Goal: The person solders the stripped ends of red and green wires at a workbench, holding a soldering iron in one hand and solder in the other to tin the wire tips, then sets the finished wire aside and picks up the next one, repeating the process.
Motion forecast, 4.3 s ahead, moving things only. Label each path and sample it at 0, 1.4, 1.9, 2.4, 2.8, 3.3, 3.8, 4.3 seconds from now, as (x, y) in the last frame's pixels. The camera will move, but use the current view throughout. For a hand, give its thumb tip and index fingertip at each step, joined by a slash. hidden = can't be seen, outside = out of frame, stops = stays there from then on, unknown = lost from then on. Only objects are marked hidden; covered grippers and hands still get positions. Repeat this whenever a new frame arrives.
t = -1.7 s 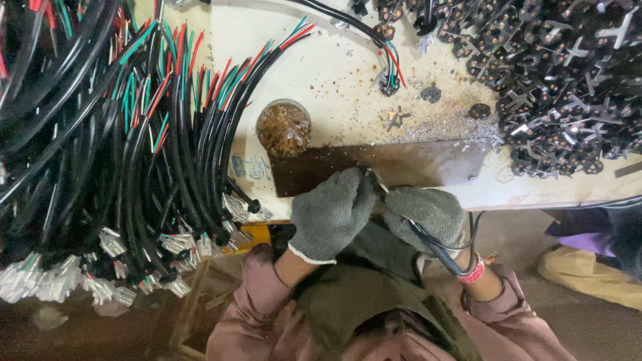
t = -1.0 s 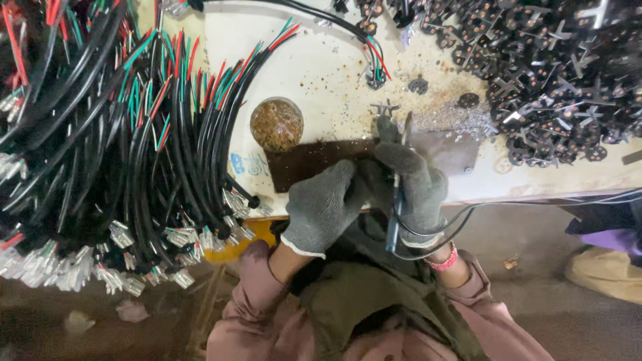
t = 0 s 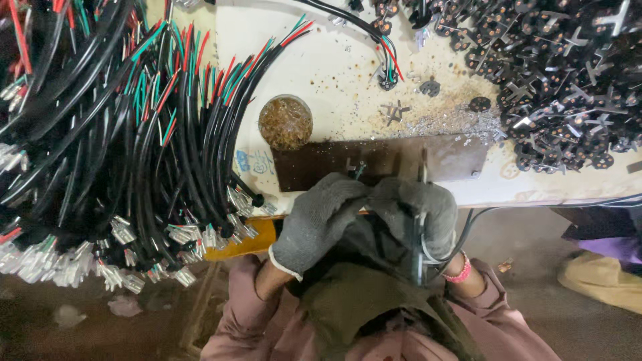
soldering iron with blue handle: (419, 223) (392, 218) (404, 209) (402, 208) (408, 210) (400, 243) (405, 239) (409, 238)
black cable with red and green wires: (356, 180) (348, 203) (356, 188) (357, 179) stops
black contact disc with metal tab: (356, 167) (343, 179) (359, 173) stops
left hand: (358, 210)/(360, 195) (342, 206)/(339, 198) (343, 195)/(351, 178) (351, 189)/(355, 167) (353, 188)/(352, 169) (359, 190)/(354, 173) (356, 187)/(354, 176) (357, 193)/(355, 177)
right hand: (388, 213)/(382, 195) (362, 199)/(369, 183) (373, 185)/(378, 167) (371, 192)/(384, 167) (388, 197)/(390, 170) (383, 227)/(382, 212) (390, 224)/(384, 207) (388, 225)/(385, 213)

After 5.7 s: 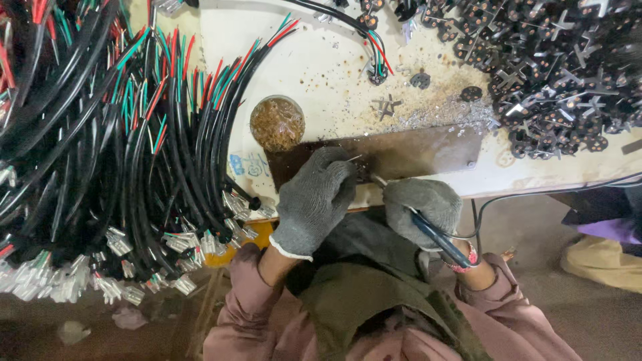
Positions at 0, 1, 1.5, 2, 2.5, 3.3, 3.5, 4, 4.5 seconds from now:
soldering iron with blue handle: (423, 224) (449, 207) (399, 208) (403, 199) (431, 201) (412, 205) (408, 202) (416, 206) (426, 229)
black cable with red and green wires: (356, 174) (353, 171) (355, 173) (361, 172) (365, 189) (366, 181) stops
black contact disc with metal tab: (358, 165) (354, 163) (355, 163) (362, 163) (375, 184) hidden hidden hidden (368, 174)
black contact disc with metal tab: hidden (395, 157) (394, 156) hidden hidden hidden hidden hidden (402, 144)
left hand: (350, 181)/(351, 169) (351, 175)/(347, 168) (354, 180)/(353, 164) (359, 183)/(360, 164) (364, 203)/(361, 183) (364, 186)/(363, 173) stops
right hand: (394, 206)/(393, 198) (410, 168)/(441, 158) (397, 187)/(385, 169) (378, 183)/(392, 170) (395, 207)/(399, 175) (382, 189)/(383, 171) (379, 191)/(384, 171) (383, 192)/(395, 170) (400, 214)/(396, 202)

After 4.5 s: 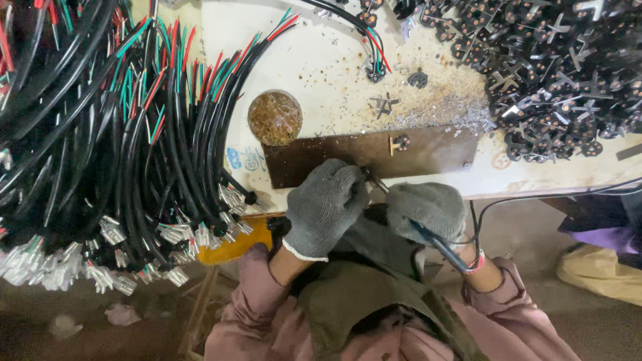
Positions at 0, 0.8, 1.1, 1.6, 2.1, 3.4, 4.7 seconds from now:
soldering iron with blue handle: (421, 231) (424, 238) (442, 224) (469, 233) (429, 205) (442, 180) (421, 211)
left hand: (361, 184)/(357, 175) (359, 186)/(357, 177) (359, 184)/(357, 177) (359, 178)/(356, 175) (366, 181)/(365, 171) (185, 164)/(161, 152) (356, 208)/(355, 193)
right hand: (396, 216)/(393, 203) (402, 221)/(389, 206) (417, 204)/(420, 188) (430, 203)/(438, 191) (395, 181)/(401, 173) (414, 157)/(436, 137) (371, 200)/(402, 171)

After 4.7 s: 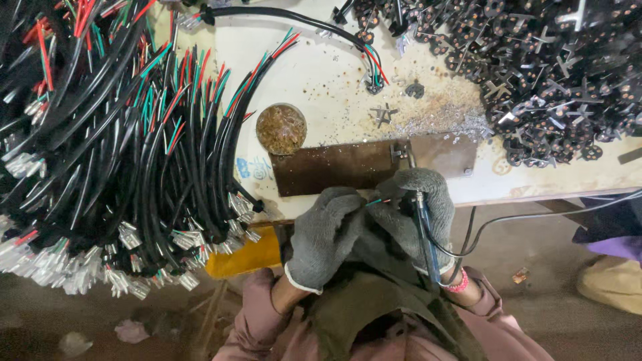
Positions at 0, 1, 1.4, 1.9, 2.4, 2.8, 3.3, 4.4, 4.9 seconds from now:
soldering iron with blue handle: (422, 219) (428, 226) (429, 220) (442, 197) (393, 202) (418, 230) (408, 238) (421, 230) (428, 235)
black cable with red and green wires: (371, 203) (377, 214) (377, 210) (267, 161) (343, 175) (355, 176) stops
black contact disc with metal tab: (400, 149) (400, 149) (400, 149) (400, 149) (356, 169) stops
left hand: (359, 216)/(358, 201) (365, 225)/(369, 215) (367, 224)/(364, 214) (271, 163)/(263, 163) (338, 183)/(332, 175) (354, 186)/(349, 181) (355, 189)/(350, 180) (358, 187)/(353, 176) (360, 186)/(353, 183)
right hand: (374, 208)/(402, 180) (392, 214)/(407, 199) (384, 216)/(391, 202) (403, 173)/(430, 160) (359, 191)/(375, 170) (394, 215)/(394, 203) (388, 225)/(385, 212) (391, 212)/(394, 199) (431, 214)/(411, 206)

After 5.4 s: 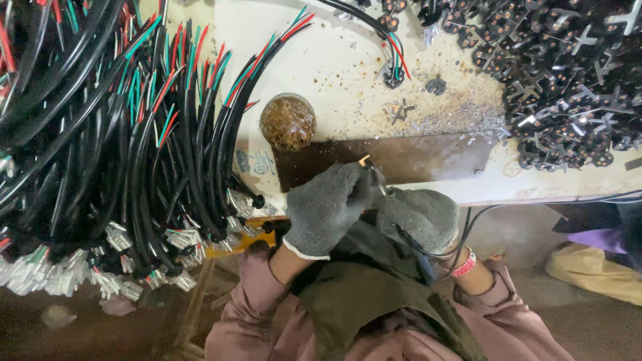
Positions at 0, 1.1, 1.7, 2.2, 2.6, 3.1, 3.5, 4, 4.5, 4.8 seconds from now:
soldering iron with blue handle: (409, 236) (410, 232) (414, 231) (409, 234) (410, 234) (451, 218) (440, 219) (419, 199) (382, 231) (401, 242)
left hand: (369, 186)/(361, 172) (372, 189)/(359, 169) (364, 181)/(358, 173) (370, 190)/(358, 176) (365, 183)/(358, 174) (362, 177)/(354, 176) (369, 185)/(357, 181) (368, 190)/(357, 179) (367, 179)/(358, 172) (363, 175)/(353, 171)
right hand: (394, 216)/(384, 202) (389, 216)/(385, 201) (394, 220)/(398, 207) (391, 212)/(383, 198) (389, 220)/(383, 203) (417, 201)/(424, 199) (414, 198)/(418, 185) (381, 171)/(399, 155) (371, 209)/(369, 198) (371, 210)/(372, 202)

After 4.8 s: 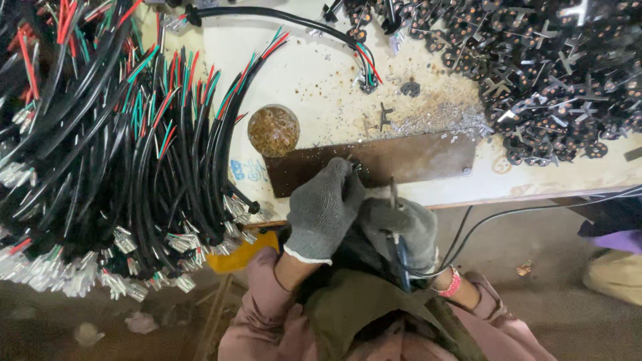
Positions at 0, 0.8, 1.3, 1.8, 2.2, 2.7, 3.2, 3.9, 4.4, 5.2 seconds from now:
soldering iron with blue handle: (398, 246) (413, 218) (413, 214) (413, 226) (423, 213) (422, 225) (422, 211) (402, 213) (399, 207) (419, 235)
black cable with red and green wires: (354, 171) (347, 183) (363, 201) (356, 195) (360, 196) (348, 192) (274, 184) (354, 189) (356, 176) (356, 178)
black contact disc with metal tab: (354, 162) (347, 167) (355, 176) (346, 172) (353, 171) (337, 169) (256, 164) (361, 167) (359, 168) (361, 173)
left hand: (356, 180)/(346, 177) (347, 202)/(346, 191) (353, 209)/(353, 197) (353, 203)/(354, 196) (354, 201)/(353, 194) (339, 195)/(338, 189) (278, 186)/(273, 182) (351, 198)/(353, 185) (352, 183)/(350, 172) (353, 185)/(351, 173)
right hand: (367, 215)/(367, 206) (374, 201)/(396, 183) (373, 208)/(399, 179) (382, 214)/(390, 190) (375, 199)/(395, 178) (382, 198)/(391, 188) (383, 185)/(392, 177) (373, 189)/(378, 179) (367, 190)/(379, 173) (388, 215)/(394, 208)

